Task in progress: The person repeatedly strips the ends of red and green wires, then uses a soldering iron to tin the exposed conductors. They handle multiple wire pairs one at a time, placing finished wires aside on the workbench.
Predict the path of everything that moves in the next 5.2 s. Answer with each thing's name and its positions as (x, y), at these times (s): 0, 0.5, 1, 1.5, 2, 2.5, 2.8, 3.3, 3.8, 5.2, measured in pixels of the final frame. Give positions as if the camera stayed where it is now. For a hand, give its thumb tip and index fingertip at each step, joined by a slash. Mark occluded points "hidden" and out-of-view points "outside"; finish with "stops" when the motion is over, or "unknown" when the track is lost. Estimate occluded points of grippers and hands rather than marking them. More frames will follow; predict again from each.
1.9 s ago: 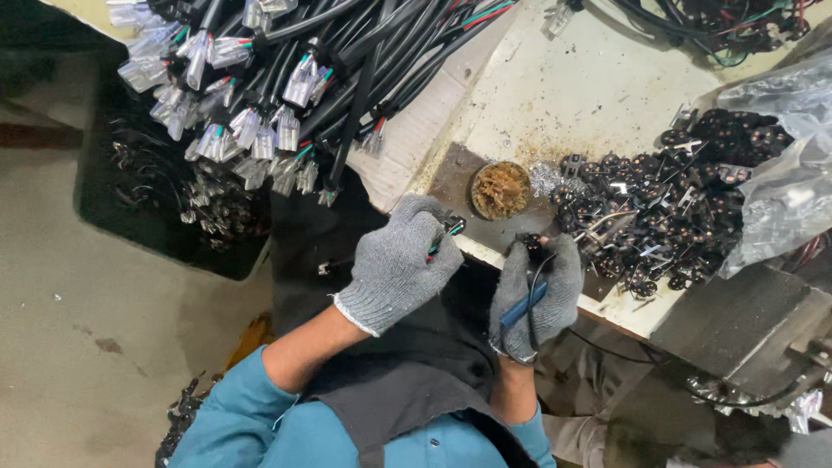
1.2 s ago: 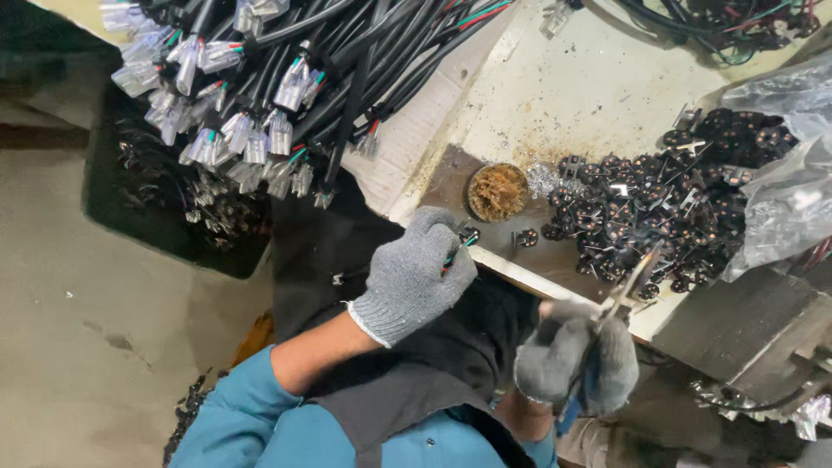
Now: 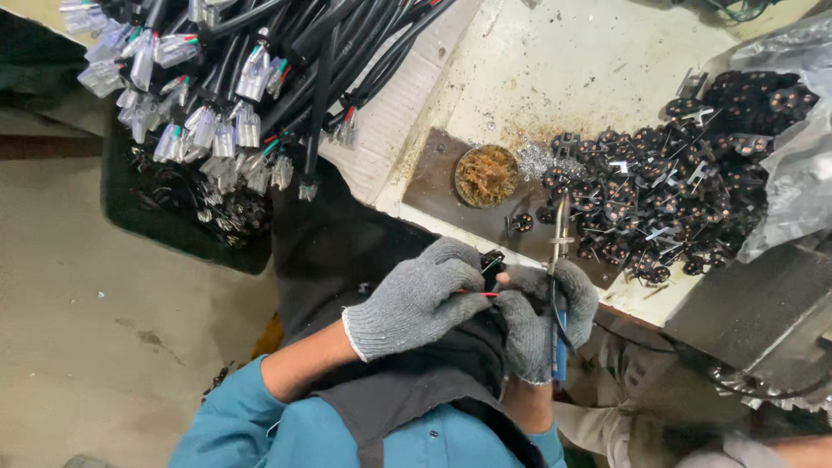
blue-handled soldering iron: (558, 286) (548, 285) (545, 281) (567, 269) (555, 273) (514, 272) (514, 265) (505, 259) (515, 267) (553, 300)
black cable with red and green wires: (460, 289) (462, 285) (462, 285) (427, 254) (426, 223) (423, 254) (428, 251) (436, 247) (443, 247) (445, 248)
left hand: (481, 307)/(474, 283) (481, 296)/(477, 278) (478, 295)/(475, 279) (460, 250)/(452, 243) (456, 214)/(445, 213) (456, 237)/(449, 234) (458, 237)/(454, 232) (461, 246)/(448, 234) (465, 242)/(450, 236) (469, 246)/(447, 242)
right hand: (502, 296)/(560, 268) (494, 294)/(548, 266) (498, 286)/(552, 254) (524, 261)/(571, 259) (515, 262)/(557, 261) (463, 263)/(507, 248) (465, 252)/(499, 237) (475, 238)/(492, 238) (499, 263)/(515, 253) (539, 296)/(533, 271)

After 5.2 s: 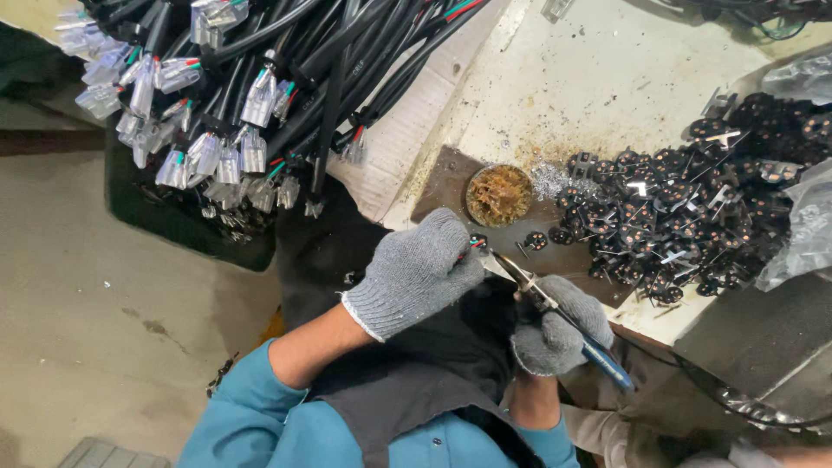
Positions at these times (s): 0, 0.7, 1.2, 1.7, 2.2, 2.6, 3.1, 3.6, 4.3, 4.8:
blue-handled soldering iron: (562, 316) (520, 322) (544, 312) (543, 315) (570, 312) (602, 310) (549, 266) (550, 258) (556, 281) (586, 270)
black cable with red and green wires: (452, 261) (453, 260) (455, 259) (454, 258) (456, 256) (459, 251) (436, 244) stops
small round black switch part: (536, 241) (536, 241) (536, 241) (536, 241) (536, 241) (536, 241) (523, 242) (515, 231) (494, 245) (494, 245)
left hand: (478, 260)/(455, 255) (482, 264)/(455, 256) (482, 263)/(458, 255) (483, 261)/(459, 252) (482, 254)/(459, 248) (481, 252)/(465, 241) (457, 236)/(436, 235) stops
right hand: (548, 311)/(542, 284) (517, 307)/(518, 292) (535, 305)/(532, 282) (530, 299)/(527, 277) (578, 299)/(577, 285) (583, 287)/(627, 267) (518, 245)/(540, 236) (516, 245)/(562, 237) (514, 259)/(547, 249) (559, 251)/(608, 250)

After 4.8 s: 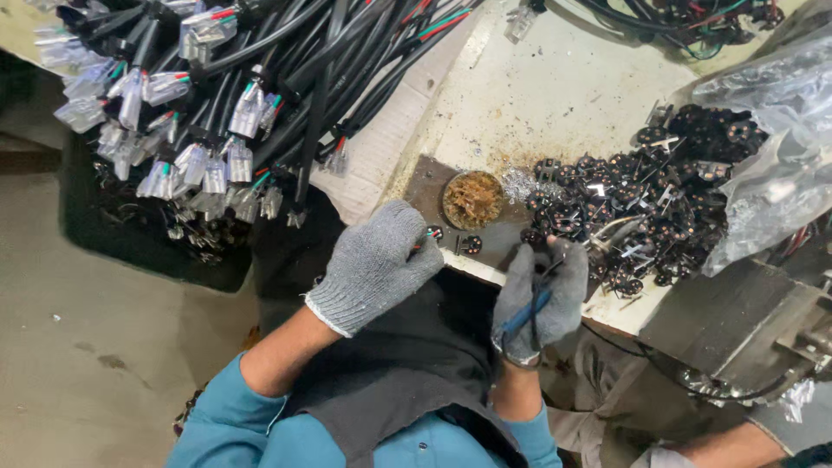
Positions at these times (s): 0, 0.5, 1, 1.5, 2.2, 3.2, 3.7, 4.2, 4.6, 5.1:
blue-handled soldering iron: (556, 269) (560, 293) (552, 308) (510, 277) (498, 269) (535, 267) (554, 259) (543, 290) (584, 311) (516, 302)
black cable with red and green wires: (413, 251) (410, 249) (411, 251) (415, 253) (394, 241) hidden hidden hidden hidden hidden
black cable with red and green wires: hidden hidden hidden hidden hidden hidden (400, 68) (397, 60) (449, 330) (419, 306)
small round black switch part: (537, 242) (539, 259) (514, 272) (504, 252) hidden (507, 242) stops
left hand: (436, 248)/(417, 242) (434, 246)/(413, 240) (434, 249)/(413, 242) (435, 244)/(417, 245) (413, 251)/(398, 227) (335, 86)/(327, 88) (392, 192)/(387, 182) (396, 66)/(392, 69) (431, 319)/(443, 296) (439, 309)/(438, 294)
right hand: (531, 253)/(574, 249) (531, 260)/(563, 256) (513, 276)/(543, 276) (506, 259)/(516, 244) (479, 259)/(491, 244) (515, 258)/(527, 233) (535, 245)/(550, 219) (525, 272)/(540, 256) (521, 309)/(553, 292) (472, 295)/(508, 268)

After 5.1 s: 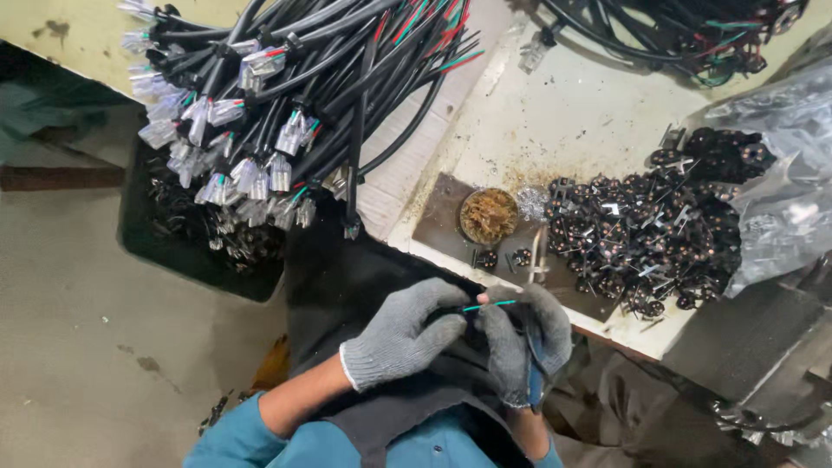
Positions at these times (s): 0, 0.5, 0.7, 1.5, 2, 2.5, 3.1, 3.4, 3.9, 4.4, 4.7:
blue-handled soldering iron: (533, 319) (543, 304) (544, 304) (538, 297) (544, 307) (556, 301) (551, 298) (544, 293) (560, 298) (507, 285) (543, 333)
black cable with red and green wires: (435, 317) (447, 303) (447, 298) (447, 314) (436, 312) (441, 309) (445, 308) (445, 307) (428, 289) (431, 261) (418, 278)
left hand: (455, 323)/(456, 307) (471, 303)/(471, 294) (468, 294)/(469, 294) (473, 300)/(475, 304) (462, 307)/(465, 309) (471, 309)/(471, 312) (479, 314)/(480, 303) (479, 309)/(483, 308) (463, 280)/(456, 276) (471, 250)/(461, 242) (462, 265)/(451, 256)
right hand: (489, 311)/(525, 285) (492, 308)/(533, 277) (496, 305)/(541, 277) (489, 308)/(536, 267) (492, 306)/(542, 280) (506, 303)/(558, 274) (501, 302)/(550, 268) (499, 299)/(541, 260) (512, 291)/(567, 276) (476, 271)/(489, 263) (542, 307)/(537, 293)

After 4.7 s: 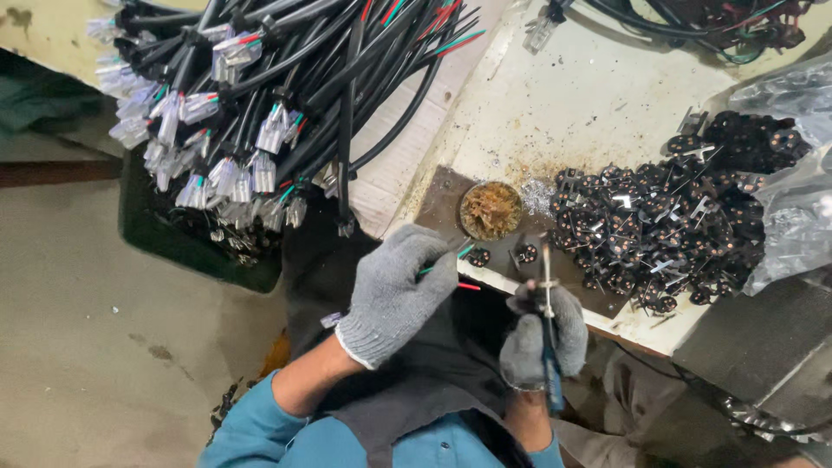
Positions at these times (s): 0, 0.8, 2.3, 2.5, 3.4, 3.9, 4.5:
blue-handled soldering iron: (549, 328) (518, 337) (517, 336) (516, 335) (627, 382) (544, 279) (602, 352)
black cable with red and green wires: (416, 277) (434, 286) (438, 288) (437, 283) (436, 276) (425, 275) (434, 286)
left hand: (463, 261)/(452, 251) (474, 282)/(459, 268) (481, 289)/(458, 278) (480, 282)/(458, 273) (477, 272)/(456, 268) (466, 265)/(447, 262) (470, 305)/(468, 280)
right hand: (548, 300)/(543, 285) (502, 331)/(514, 312) (504, 324)/(515, 308) (506, 317)/(512, 305) (588, 323)/(605, 304) (527, 268)/(546, 254) (554, 304)/(568, 291)

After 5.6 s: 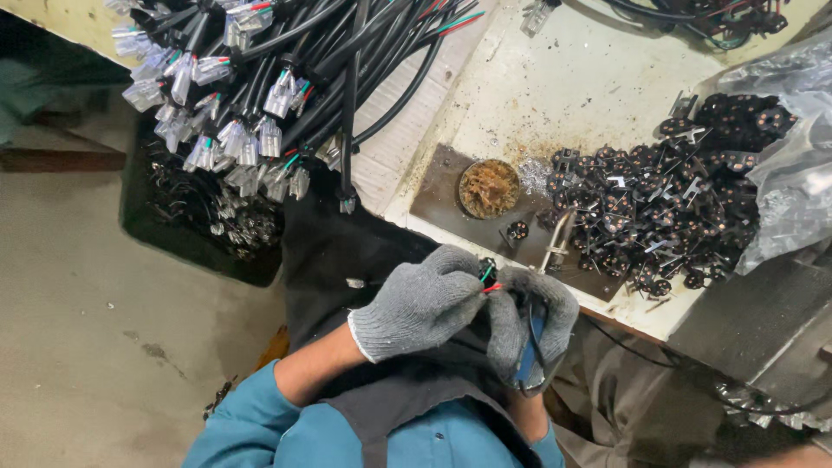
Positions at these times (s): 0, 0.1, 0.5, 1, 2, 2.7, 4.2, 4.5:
blue-handled soldering iron: (541, 296) (540, 296) (511, 284) (507, 269) (513, 281) (515, 314) (511, 308) (524, 305)
black cable with red and green wires: (450, 289) (448, 287) (437, 280) (431, 241) (437, 258) stops
small round black switch part: (487, 269) (485, 267) (476, 257) (477, 248) (473, 235) stops
left hand: (480, 304)/(478, 290) (479, 305)/(476, 291) (466, 279)/(464, 266) (471, 223)/(462, 217) (472, 255)/(455, 246) stops
right hand: (499, 297)/(535, 281) (502, 294)/(539, 282) (480, 276)/(505, 269) (468, 254)/(493, 244) (489, 264)/(502, 255) (505, 302)/(506, 292) (511, 304)/(513, 282) (516, 294)/(515, 279)

